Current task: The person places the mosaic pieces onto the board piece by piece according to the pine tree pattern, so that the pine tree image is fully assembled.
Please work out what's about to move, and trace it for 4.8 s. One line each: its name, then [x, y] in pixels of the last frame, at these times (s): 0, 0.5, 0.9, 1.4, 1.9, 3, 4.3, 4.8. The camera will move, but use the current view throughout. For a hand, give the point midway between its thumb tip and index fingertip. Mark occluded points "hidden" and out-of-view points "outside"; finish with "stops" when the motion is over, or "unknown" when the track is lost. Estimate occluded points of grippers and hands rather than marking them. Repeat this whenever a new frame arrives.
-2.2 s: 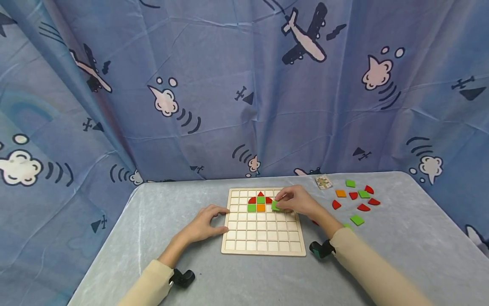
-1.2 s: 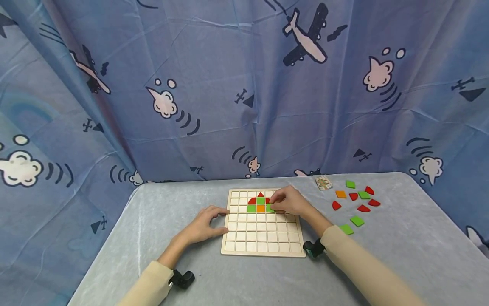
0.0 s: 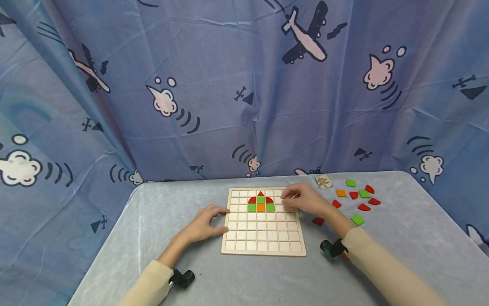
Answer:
red quarter-circle tile: [318, 221] [318, 221] [318, 221] [319, 221] [318, 221] [315, 218] [282, 202] [266, 203]
right hand: [290, 200] [312, 204] [322, 211] [326, 219] [325, 222] [323, 217] [291, 200] [275, 200]

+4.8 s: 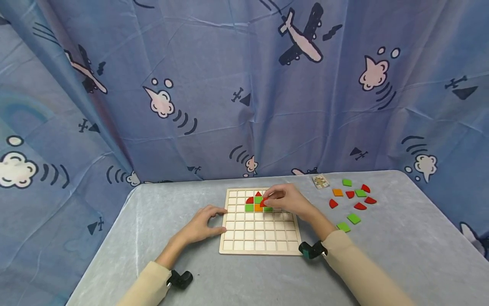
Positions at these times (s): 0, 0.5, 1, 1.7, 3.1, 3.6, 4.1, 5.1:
red quarter-circle tile: [264, 203] [249, 203] [243, 207] [240, 208] stops
right hand: [272, 200] [259, 201] [253, 204] [249, 204] [252, 203] [252, 203] [246, 206] [245, 209]

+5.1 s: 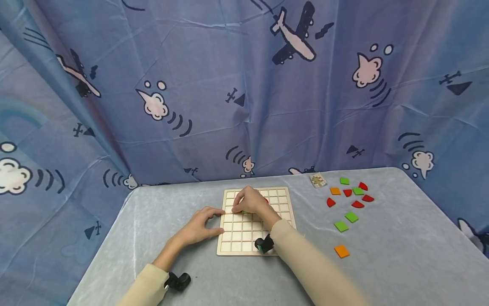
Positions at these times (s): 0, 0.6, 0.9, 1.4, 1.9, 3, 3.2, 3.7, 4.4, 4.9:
red quarter-circle tile: [331, 202] [331, 202] [331, 202] [331, 202] [331, 202] [331, 202] [331, 202] [330, 201] [319, 199] [303, 199]
right hand: [242, 209] [243, 210] [243, 210] [244, 203] [269, 196] [331, 198] [332, 201] [333, 203] [326, 199] [310, 196]

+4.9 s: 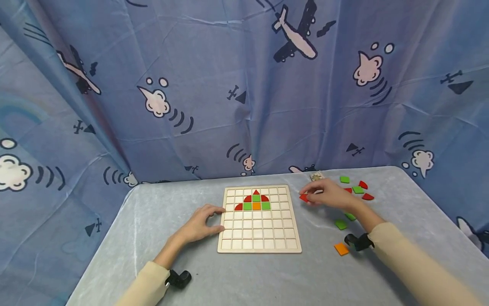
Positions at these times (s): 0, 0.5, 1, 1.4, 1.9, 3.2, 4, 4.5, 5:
red quarter-circle tile: [304, 197] [292, 198] [279, 199] [276, 201] [274, 205] stops
right hand: [311, 195] [298, 196] [285, 198] [283, 199] [282, 203] [289, 199] [334, 193] [342, 209] [344, 217]

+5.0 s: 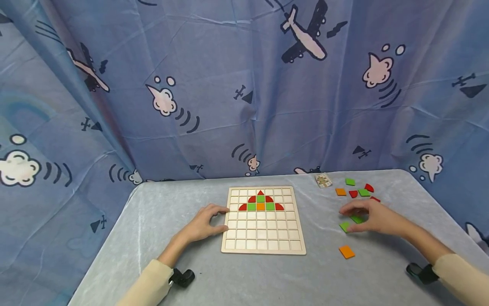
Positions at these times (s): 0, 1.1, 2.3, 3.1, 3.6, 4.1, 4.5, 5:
green square tile: [346, 227] [346, 227] [317, 213] [284, 214] [271, 215] [266, 215] stops
right hand: [350, 220] [351, 228] [322, 215] [289, 215] [278, 217] [272, 217] stops

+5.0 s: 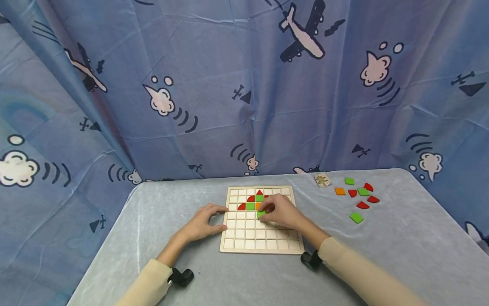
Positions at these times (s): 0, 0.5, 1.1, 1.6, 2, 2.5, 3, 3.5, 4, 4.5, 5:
right hand: [267, 215] [266, 215] [266, 215] [267, 216] [267, 216] [267, 215] [272, 213] [303, 207] [336, 211] [352, 220] [356, 228]

